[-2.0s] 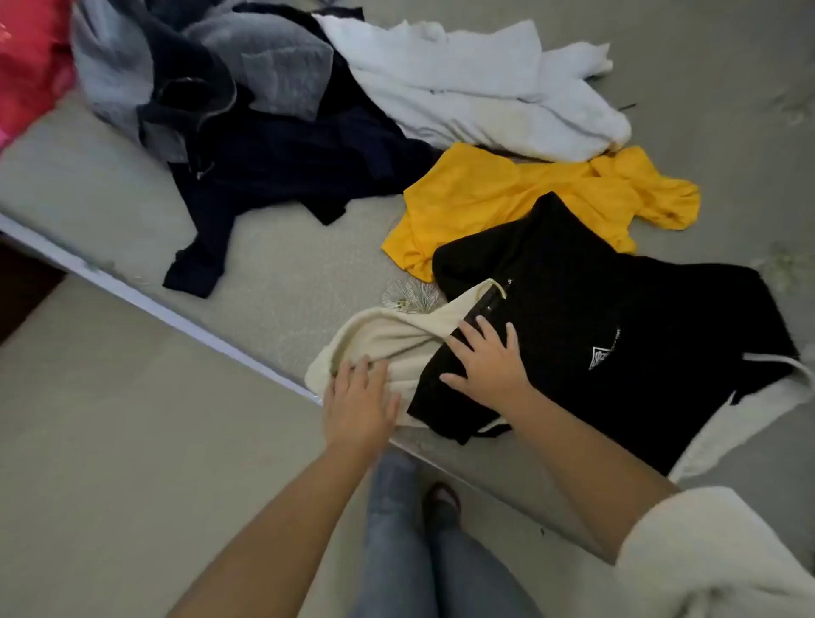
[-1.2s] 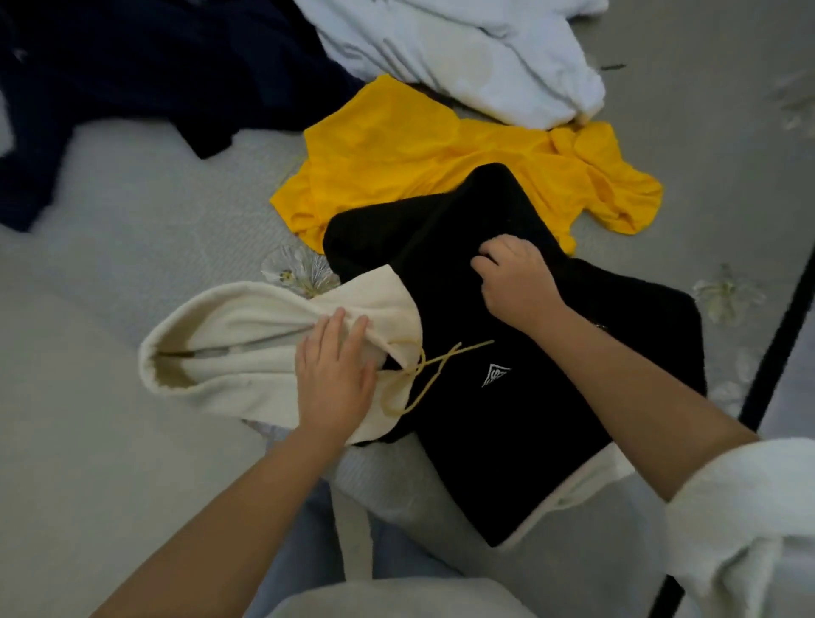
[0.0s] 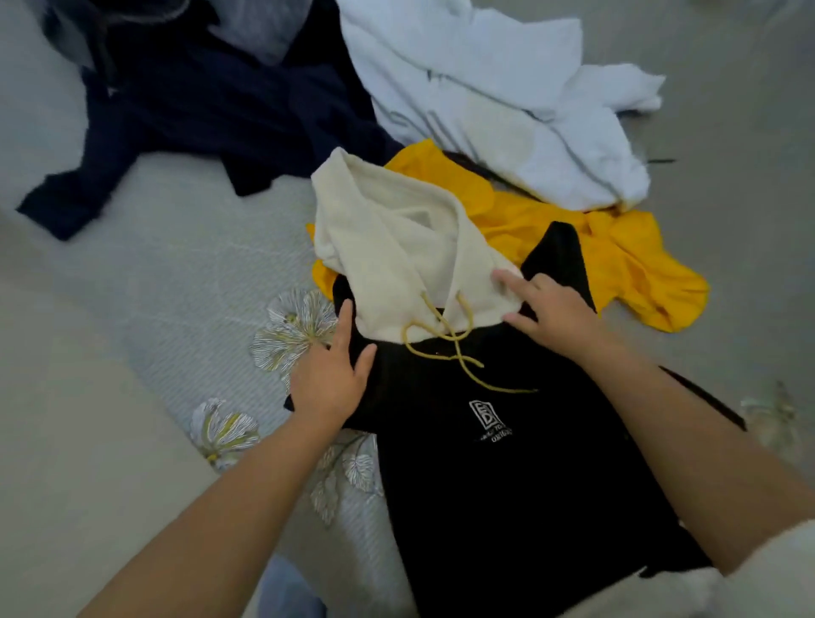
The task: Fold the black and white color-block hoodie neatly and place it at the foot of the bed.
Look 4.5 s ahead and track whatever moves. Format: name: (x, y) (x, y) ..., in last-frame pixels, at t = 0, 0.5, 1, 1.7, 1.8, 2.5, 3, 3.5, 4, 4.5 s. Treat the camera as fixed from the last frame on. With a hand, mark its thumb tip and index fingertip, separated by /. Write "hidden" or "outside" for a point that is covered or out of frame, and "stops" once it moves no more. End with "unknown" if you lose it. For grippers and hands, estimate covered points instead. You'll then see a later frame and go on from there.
black hoodie with cream hood: (503, 440) (523, 432) hidden hidden hidden (330, 408) (346, 382) (396, 330) (375, 357) (409, 379)
left hand: (371, 337)/(342, 289) (291, 139)/(308, 77) unknown
right hand: (503, 308)/(493, 260) (717, 153)/(647, 109) unknown

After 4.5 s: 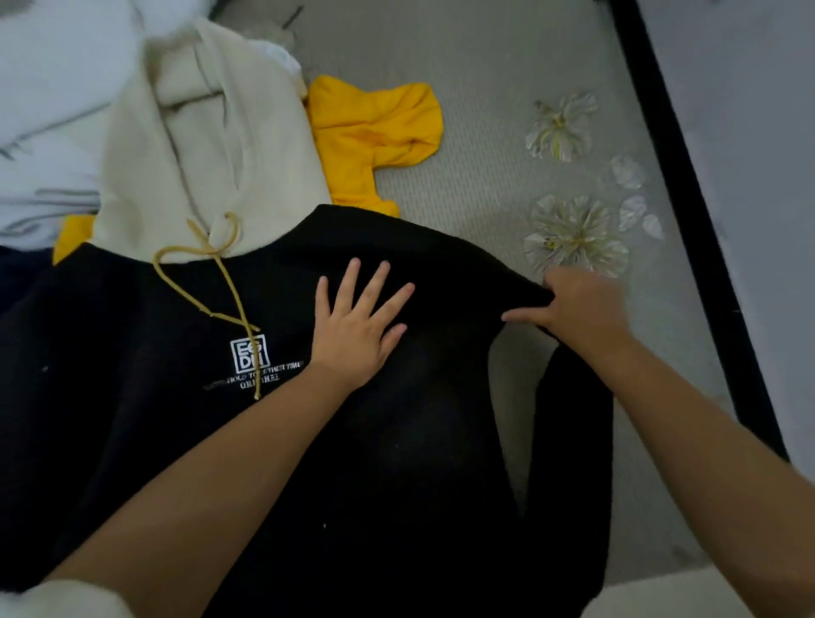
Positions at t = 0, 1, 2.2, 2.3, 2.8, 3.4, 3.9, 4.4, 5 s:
black hoodie with cream hood: (274, 427) (354, 318) (260, 442) (233, 454) (185, 455) (222, 439) (248, 412) (271, 405) (255, 438)
left hand: (400, 324)/(400, 287) (491, 310)/(479, 260) (199, 363)/(154, 309) (82, 422)/(47, 360) (29, 452)/(16, 399) (80, 468)/(50, 438) (129, 336)/(91, 319) (166, 319)/(136, 294) outside
right hand: (502, 311)/(558, 306) (636, 247)/(679, 222) (329, 278)/(342, 216) (227, 365)/(184, 316) (285, 468)/(287, 436) (319, 323)/(344, 300) (372, 216)/(406, 194) (400, 236)/(426, 221) (202, 512)/(225, 458)

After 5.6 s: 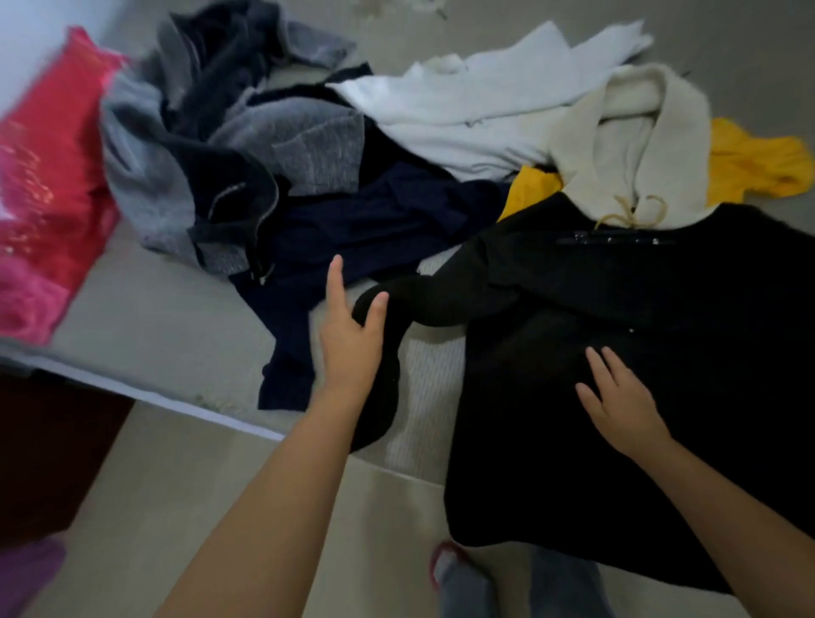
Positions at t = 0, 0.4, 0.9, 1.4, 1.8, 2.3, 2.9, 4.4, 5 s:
black hoodie with cream hood: (618, 350) (719, 335) (701, 325) (682, 316) (665, 308) (645, 334) (643, 329) (636, 263) (679, 350)
left hand: (382, 294)/(336, 252) (748, 158)/(663, 140) (636, 239)/(613, 205) (570, 223)/(554, 192) (583, 206)/(561, 183) (571, 286)/(539, 258) (568, 260)/(532, 232) (581, 181)/(555, 172) (625, 276)/(575, 261)
right hand: (578, 379)/(589, 343) outside (797, 310)/(796, 288) outside (791, 235)/(802, 247) (731, 266)/(757, 252) (735, 288)/(740, 282) (656, 135)/(674, 86) (713, 404)/(694, 381)

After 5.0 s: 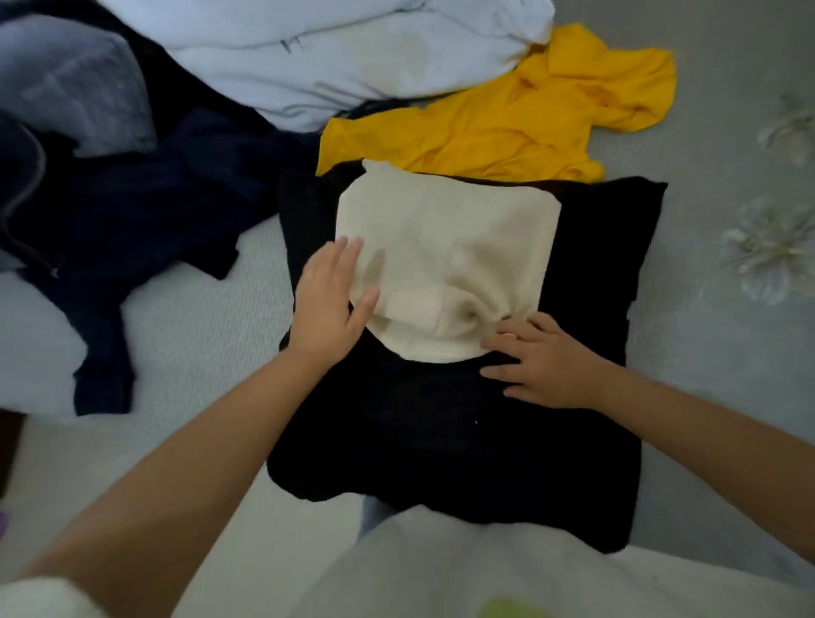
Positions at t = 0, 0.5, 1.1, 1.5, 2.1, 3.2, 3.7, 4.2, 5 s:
black hoodie with cream hood: (458, 344) (459, 353) (452, 352) (453, 356) (454, 363) (438, 516) (402, 602) (427, 395) (433, 368)
left hand: (383, 278)/(358, 248) (420, 316)/(407, 316) (399, 375)/(388, 352) (426, 316)/(412, 274) (333, 468)/(298, 431) (279, 612)/(248, 559) outside/(155, 570) (194, 320)/(200, 318) (266, 272)/(229, 252)
right hand: (499, 389)/(484, 368) (490, 340)/(487, 290) (517, 356)/(520, 360) (470, 344)/(471, 307) (562, 525)/(589, 487) outside/(619, 598) outside/(679, 609) (639, 297)/(630, 294) (597, 273)/(627, 276)

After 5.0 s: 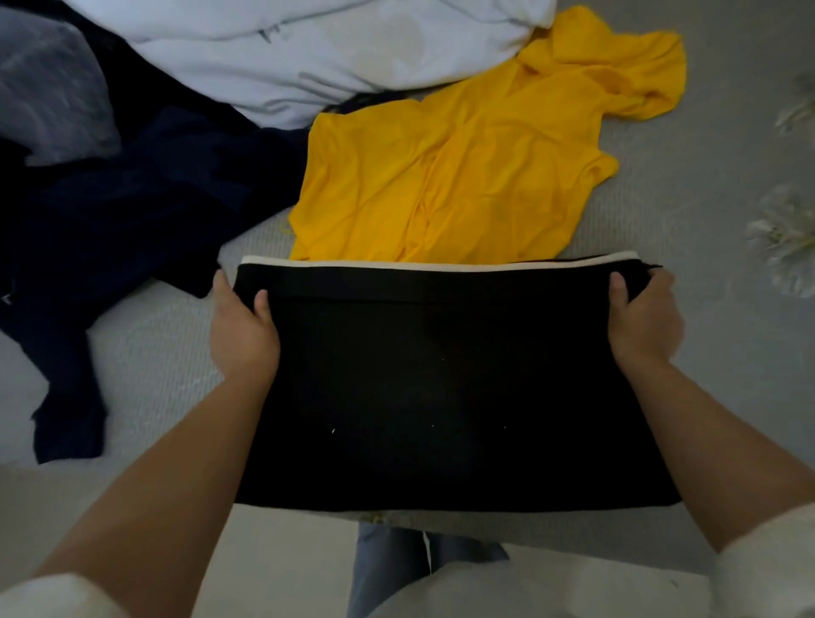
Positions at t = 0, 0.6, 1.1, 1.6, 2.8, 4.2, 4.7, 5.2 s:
black hoodie with cream hood: (448, 385) (441, 390) (448, 394) (470, 451) hidden hidden hidden outside
left hand: (254, 287)/(211, 266) (276, 357)/(221, 328) (296, 366)/(235, 317) (323, 374)/(279, 296) unknown
right hand: (622, 272)/(653, 274) (582, 364)/(624, 322) (574, 371)/(613, 317) (613, 404)/(686, 336) unknown

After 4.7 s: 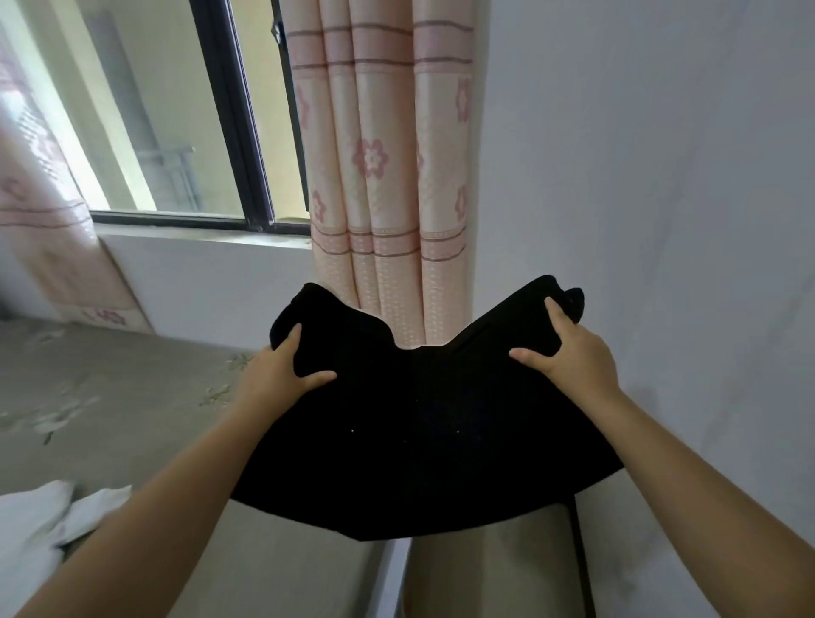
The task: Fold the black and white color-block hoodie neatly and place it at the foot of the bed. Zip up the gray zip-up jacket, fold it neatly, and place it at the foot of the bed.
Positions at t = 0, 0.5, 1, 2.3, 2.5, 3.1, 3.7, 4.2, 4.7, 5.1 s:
black hoodie with cream hood: (427, 433) (399, 353) (343, 363) (337, 340) (337, 340) hidden hidden hidden hidden hidden
left hand: (334, 369)/(295, 317) (333, 344)/(299, 321) (290, 349)/(268, 352) (265, 445)/(234, 449) (277, 561)/(234, 586) unknown
right hand: (506, 345)/(545, 290) (435, 322)/(450, 294) (373, 358)/(391, 338) (295, 405)/(271, 395) (278, 474)/(238, 467) unknown

